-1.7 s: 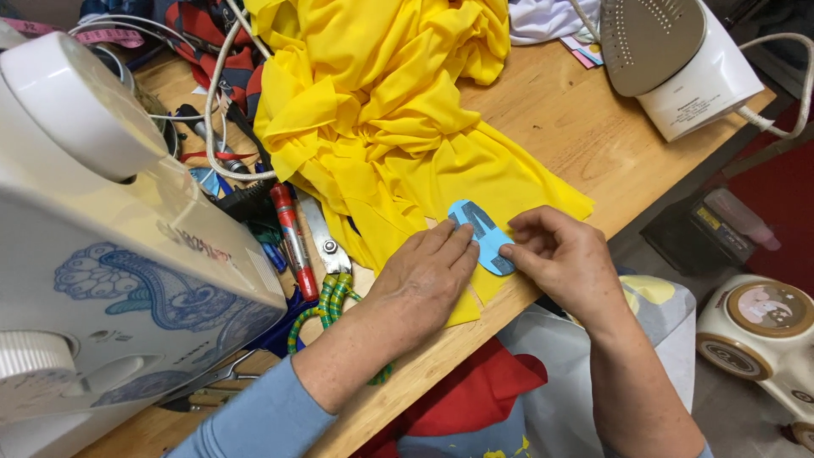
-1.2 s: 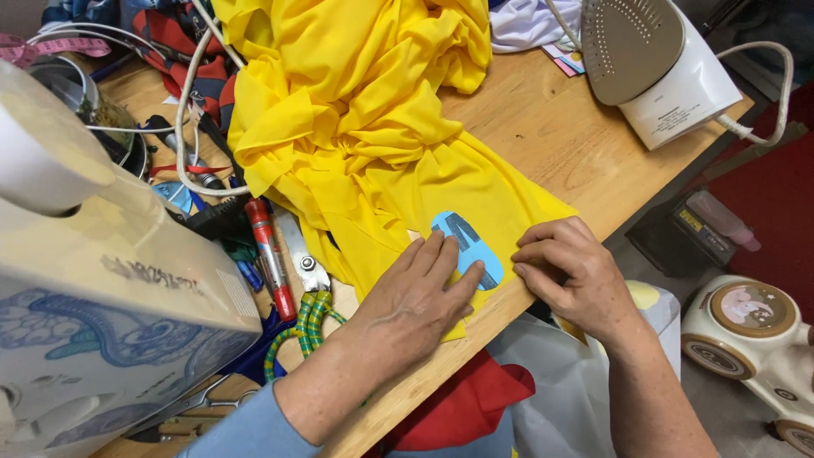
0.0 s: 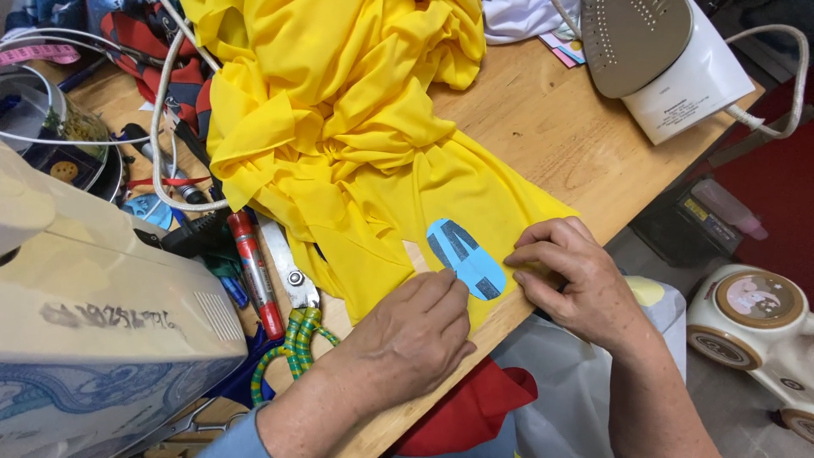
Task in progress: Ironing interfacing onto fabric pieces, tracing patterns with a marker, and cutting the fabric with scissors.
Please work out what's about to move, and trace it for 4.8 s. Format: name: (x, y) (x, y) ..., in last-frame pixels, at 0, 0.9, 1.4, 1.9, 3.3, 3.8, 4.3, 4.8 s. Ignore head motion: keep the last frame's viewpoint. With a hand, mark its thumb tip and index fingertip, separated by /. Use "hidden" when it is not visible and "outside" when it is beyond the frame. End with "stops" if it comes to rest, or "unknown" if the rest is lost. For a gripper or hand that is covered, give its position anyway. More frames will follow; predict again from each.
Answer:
red marker cap: (239, 224) (239, 224) (239, 224) (239, 224) (239, 224) (232, 225) (224, 225) (214, 226)
left hand: (478, 337)/(458, 320) (482, 360)/(470, 313) (492, 370)/(471, 300) (471, 318)/(450, 265) (478, 334)/(461, 288) (496, 323)/(477, 284) (483, 329)/(466, 294) (481, 329)/(469, 296)
right hand: (519, 273)/(508, 266) (526, 277)/(511, 281) (530, 273)/(501, 269) (471, 267)/(455, 257) (412, 311)/(407, 298) (239, 300)/(249, 300) (177, 282)/(216, 279) (216, 274)/(228, 257)

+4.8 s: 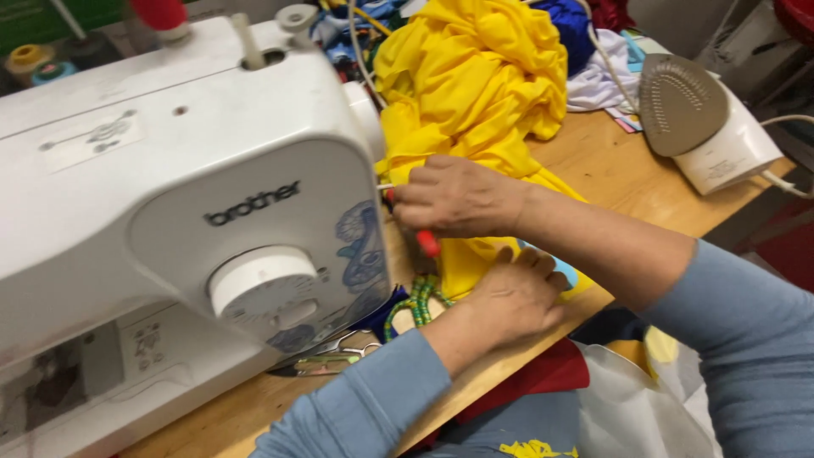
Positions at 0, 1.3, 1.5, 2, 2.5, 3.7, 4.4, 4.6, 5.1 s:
red marker: (415, 224) (590, 366) (598, 371) (668, 294) (683, 245) (576, 201) (579, 206) (588, 205) (591, 209)
red marker cap: (392, 196) (563, 350) (561, 352) (496, 310) (453, 283) stops
left hand: (565, 309)/(553, 285) (598, 346)/(558, 325) (592, 346)/(529, 346) (466, 294)/(443, 300) (557, 308)/(542, 258) (579, 300)/(545, 241) (581, 301)/(546, 246) stops
right hand: (405, 220)/(408, 212) (609, 361)/(594, 389) (610, 365)/(608, 382) (674, 298)/(653, 260) (696, 290)/(684, 220) (553, 199)/(553, 197) (556, 203)/(556, 198) (563, 200)/(564, 197) (567, 203)/(567, 200)

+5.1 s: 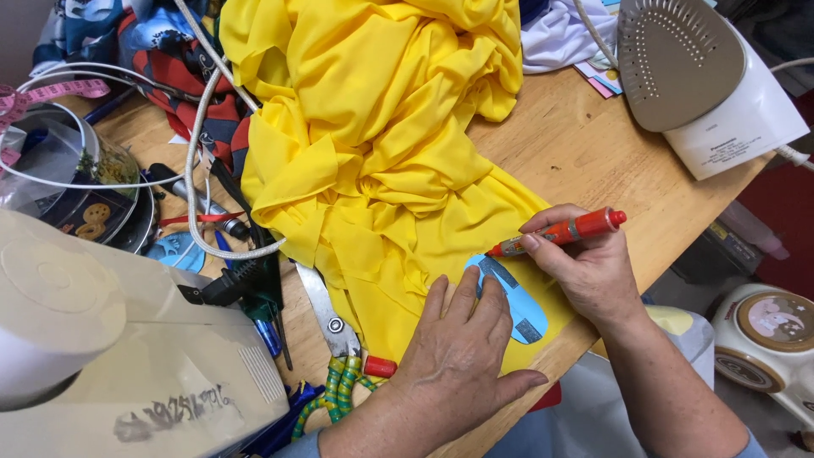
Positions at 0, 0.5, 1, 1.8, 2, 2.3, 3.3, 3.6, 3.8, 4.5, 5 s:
red marker: (558, 234) (570, 246) (583, 258) (601, 283) (608, 287) (620, 302) (620, 321) (629, 331) (625, 330) (642, 359) (635, 339)
left hand: (547, 380)/(501, 301) (547, 378)/(502, 292) (546, 378)/(502, 294) (547, 384)/(515, 308) (549, 386)/(517, 309) (549, 386)/(518, 310) (547, 387)/(520, 311) (547, 387)/(520, 311) (545, 389)/(522, 312) (544, 382)/(525, 317) (523, 364)/(524, 315)
right hand: (525, 236)/(526, 230) (538, 246)/(538, 240) (548, 258)/(548, 250) (564, 276)/(566, 273) (569, 280)/(571, 276) (577, 293)/(579, 289) (576, 309)/(580, 304) (585, 318)/(589, 313) (580, 319)/(584, 311) (595, 347)/(600, 344) (593, 335)/(598, 332)

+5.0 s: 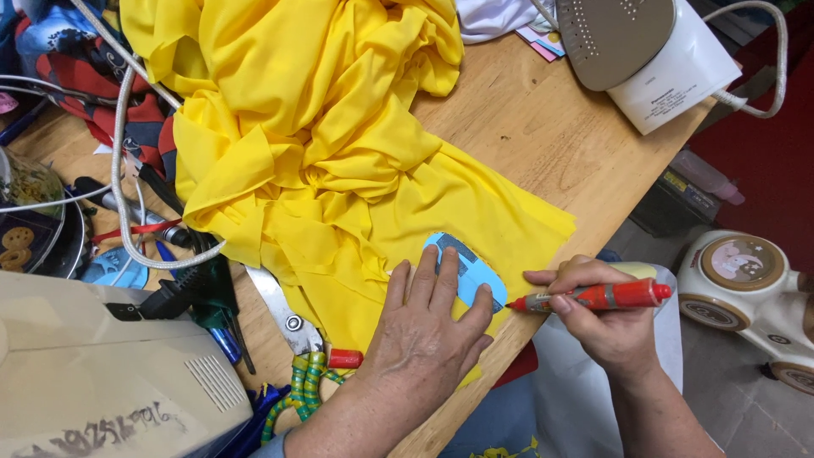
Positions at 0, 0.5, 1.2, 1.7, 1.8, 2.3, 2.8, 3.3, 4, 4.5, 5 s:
red marker: (591, 298) (595, 284) (606, 282) (587, 267) (590, 267) (582, 272) (575, 264) (572, 247) (575, 255) (578, 262) (587, 307)
left hand: (489, 336)/(483, 289) (490, 338)/(482, 290) (490, 340)/(483, 289) (500, 337)/(489, 296) (505, 341)/(492, 303) (505, 379)/(508, 320) (510, 388)/(506, 322) (508, 388)/(506, 322) (507, 389)/(505, 321) (506, 389)/(506, 324) (468, 330)/(487, 299)
right hand: (552, 299)/(557, 296) (557, 283)/(556, 278) (574, 284)/(571, 278) (556, 275)/(554, 270) (558, 274)/(555, 269) (547, 280)/(547, 278) (540, 274)/(543, 272) (539, 256)/(543, 251) (541, 263)/(544, 262) (542, 269)/(546, 266) (547, 306)/(553, 301)

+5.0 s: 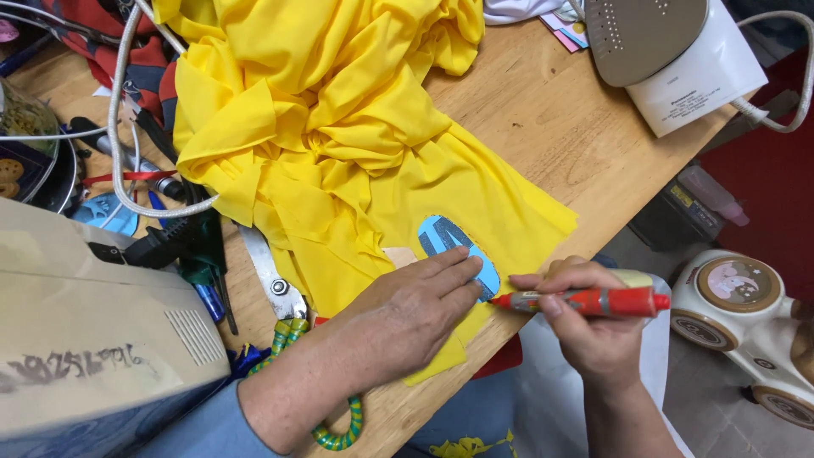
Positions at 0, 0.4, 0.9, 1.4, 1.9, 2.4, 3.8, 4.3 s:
red marker: (581, 302) (558, 309) (569, 307) (576, 298) (580, 282) (559, 207) (487, 191) (488, 191)
left hand: (458, 314)/(480, 285) (450, 310)/(479, 285) (456, 310)/(477, 286) (455, 310)/(479, 285) (452, 324)/(479, 284) (457, 323)/(481, 292) (584, 357)/(519, 290) (566, 352)/(487, 267)
right hand: (541, 297)/(547, 292) (517, 309)/(521, 298) (527, 303)/(529, 294) (537, 293)/(535, 285) (542, 278)/(538, 275) (537, 205)/(534, 200) (463, 200)/(461, 195) (462, 201)/(460, 195)

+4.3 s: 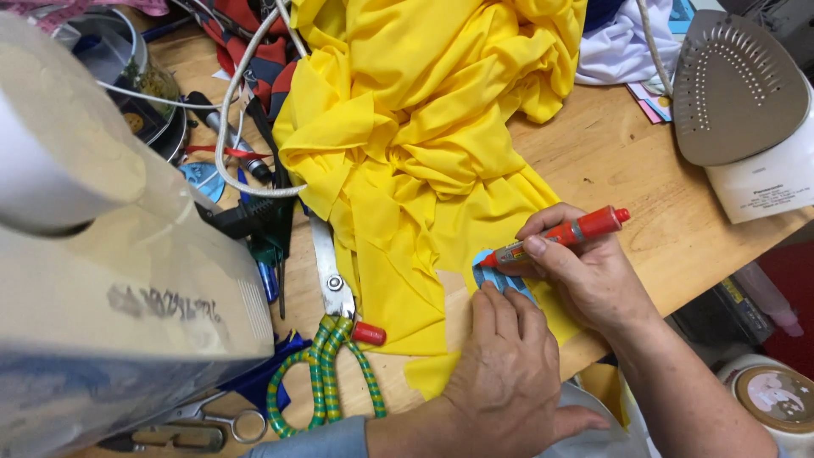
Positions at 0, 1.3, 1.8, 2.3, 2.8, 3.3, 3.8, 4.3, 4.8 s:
red marker: (555, 238) (552, 249) (554, 249) (563, 243) (562, 244) (578, 237) (588, 232) (544, 250) (547, 252)
left hand: (605, 421)/(535, 313) (591, 375)/(534, 304) (551, 329)/(529, 301) (599, 397)/(534, 304) (597, 397)/(534, 303) (571, 358)/(537, 312) (597, 409)/(534, 300) (592, 416)/(545, 297) (587, 420)/(537, 302)
right hand: (527, 242)/(525, 235) (512, 254)/(520, 247) (513, 252)/(522, 246) (521, 241)/(532, 238) (521, 242)/(531, 238) (534, 232)/(543, 233) (546, 225)/(558, 227) (507, 248)/(516, 246) (509, 253)/(517, 251)

